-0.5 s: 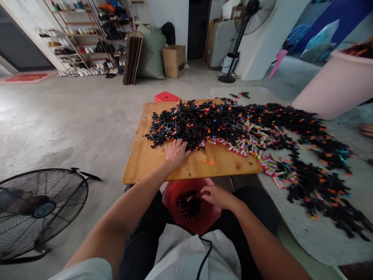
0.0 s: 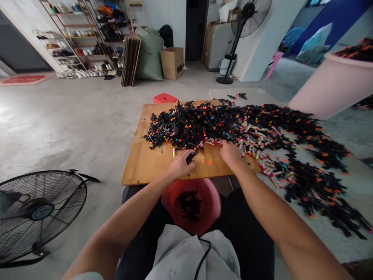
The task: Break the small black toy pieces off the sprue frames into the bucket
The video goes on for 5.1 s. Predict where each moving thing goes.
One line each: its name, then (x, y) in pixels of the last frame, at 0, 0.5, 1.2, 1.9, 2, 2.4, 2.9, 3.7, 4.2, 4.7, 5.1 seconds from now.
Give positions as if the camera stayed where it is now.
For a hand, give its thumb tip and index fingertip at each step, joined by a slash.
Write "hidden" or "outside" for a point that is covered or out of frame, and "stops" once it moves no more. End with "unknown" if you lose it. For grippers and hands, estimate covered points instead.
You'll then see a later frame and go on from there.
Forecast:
small black toy gun: (191, 157) (195, 162) (197, 165) (193, 176) (183, 191) hidden hidden hidden hidden hidden hidden
small pink and white toy attachment: (221, 143) (208, 158) (204, 162) (202, 178) hidden hidden hidden hidden hidden hidden hidden
small black toy gun: hidden hidden hidden hidden hidden hidden (180, 160) (183, 169) (178, 168) (175, 163) (183, 164)
small pink and white toy attachment: hidden hidden hidden hidden hidden hidden hidden hidden (202, 151) (200, 151) (192, 165)
left hand: (192, 164)/(196, 153) (195, 169)/(201, 160) (201, 169)/(201, 167) (201, 179)/(199, 171) (196, 173)/(197, 164) (189, 151)/(189, 146) (172, 158)/(177, 156) (185, 174)/(186, 168) (182, 173)/(180, 169) (181, 166)/(180, 164) (190, 167)/(191, 167)
right hand: (224, 147)/(222, 143) (206, 159)/(203, 155) (205, 163)/(199, 162) (200, 179)/(199, 184) (198, 187)/(198, 193) (193, 185)/(193, 190) (200, 154)/(196, 153) (200, 150)/(198, 148) (201, 154)/(203, 151) (199, 152)/(199, 151) (192, 165)/(190, 165)

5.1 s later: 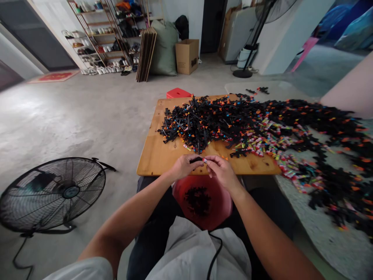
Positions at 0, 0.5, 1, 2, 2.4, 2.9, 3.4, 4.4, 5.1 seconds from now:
small black toy gun: (196, 159) (199, 164) (200, 166) (201, 169) (203, 178) hidden hidden hidden hidden
small pink and white toy attachment: (206, 160) (208, 164) (209, 166) (209, 169) (208, 177) hidden hidden hidden hidden
small black toy gun: hidden hidden hidden hidden hidden hidden (180, 141) (182, 151) (188, 154)
small pink and white toy attachment: hidden hidden hidden hidden hidden hidden (191, 147) (195, 150) (199, 153)
left hand: (204, 162)/(204, 162) (206, 168)/(207, 168) (208, 170)/(209, 170) (213, 176)/(209, 175) (213, 186)/(208, 185) (202, 148)/(195, 146) (186, 144)/(182, 141) (187, 153)/(191, 149) (192, 156)/(196, 157)
right hand: (206, 161)/(203, 160) (208, 165)/(205, 163) (208, 165)/(206, 166) (210, 167)/(209, 167) (209, 176)/(207, 176) (212, 155)/(209, 155) (194, 146)/(194, 148) (197, 151)/(194, 150) (200, 153)/(197, 153)

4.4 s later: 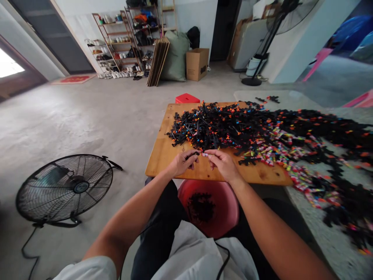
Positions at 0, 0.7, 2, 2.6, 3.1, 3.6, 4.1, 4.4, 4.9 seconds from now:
small black toy gun: hidden hidden (249, 161) (249, 161) (244, 161) (232, 156) (227, 155) (226, 154) (225, 156)
small pink and white toy attachment: hidden hidden hidden hidden (257, 162) (247, 168) (234, 165) (232, 165) (230, 166)
left hand: (196, 157)/(201, 154) (201, 161)/(205, 161) (203, 149)/(201, 145) (204, 163)/(205, 157) (243, 167)/(240, 159) (233, 150)/(230, 152) (224, 145)/(224, 145) (224, 144)/(222, 144) (220, 146)/(221, 146)
right hand: (207, 155)/(204, 154) (210, 158)/(207, 158) (221, 198)/(218, 199) (260, 162)/(262, 159) (255, 164)/(257, 167) (246, 168)/(248, 168) (236, 166)/(231, 161) (234, 166)/(229, 163) (232, 168)/(227, 168)

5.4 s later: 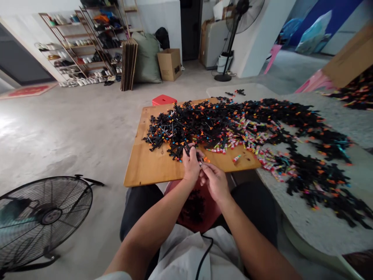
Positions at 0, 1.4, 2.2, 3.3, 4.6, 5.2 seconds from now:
small black toy gun: (196, 156) (197, 155) (203, 162) (199, 177) hidden hidden
small pink and white toy attachment: (202, 165) (211, 154) (212, 160) (206, 176) hidden hidden
left hand: (194, 147)/(195, 146) (199, 156)/(203, 154) (205, 163)/(210, 163) (206, 182)/(201, 183) (193, 141)/(192, 149) (199, 143)/(197, 152)
right hand: (202, 165)/(199, 166) (209, 154)/(210, 155) (210, 160)/(211, 158) (203, 178)/(201, 177) (204, 163)/(204, 156) (200, 165)/(198, 162)

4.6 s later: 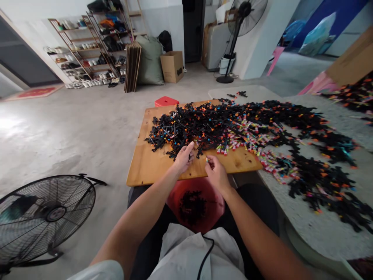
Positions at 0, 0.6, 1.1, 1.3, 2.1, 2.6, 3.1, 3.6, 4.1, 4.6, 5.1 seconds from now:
small pink and white toy attachment: (207, 159) (202, 163) (204, 162) (204, 162) (200, 164) (197, 165) (199, 164) (204, 164) stops
left hand: (194, 142)/(194, 150) (201, 144)/(198, 153) (197, 147)/(195, 155) (195, 148)/(195, 155) (191, 152)/(192, 157) (191, 155)/(190, 159) unknown
right hand: (206, 164)/(206, 157) (201, 166)/(200, 162) (207, 163)/(210, 162) (206, 164)/(207, 163) (204, 172)/(198, 164) (203, 175)/(197, 165) (202, 171)/(198, 164) (204, 164)/(204, 161) stops

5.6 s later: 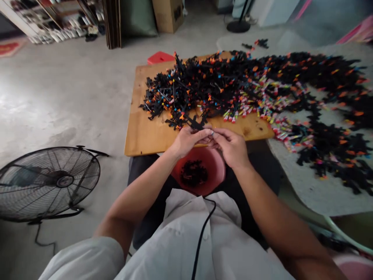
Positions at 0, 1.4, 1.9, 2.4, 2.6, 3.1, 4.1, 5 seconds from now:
small black toy gun: hidden hidden hidden (191, 166) (193, 165) (184, 146) (189, 138) (200, 140)
small yellow and white toy attachment: hidden hidden hidden hidden hidden hidden (225, 119) (215, 135)

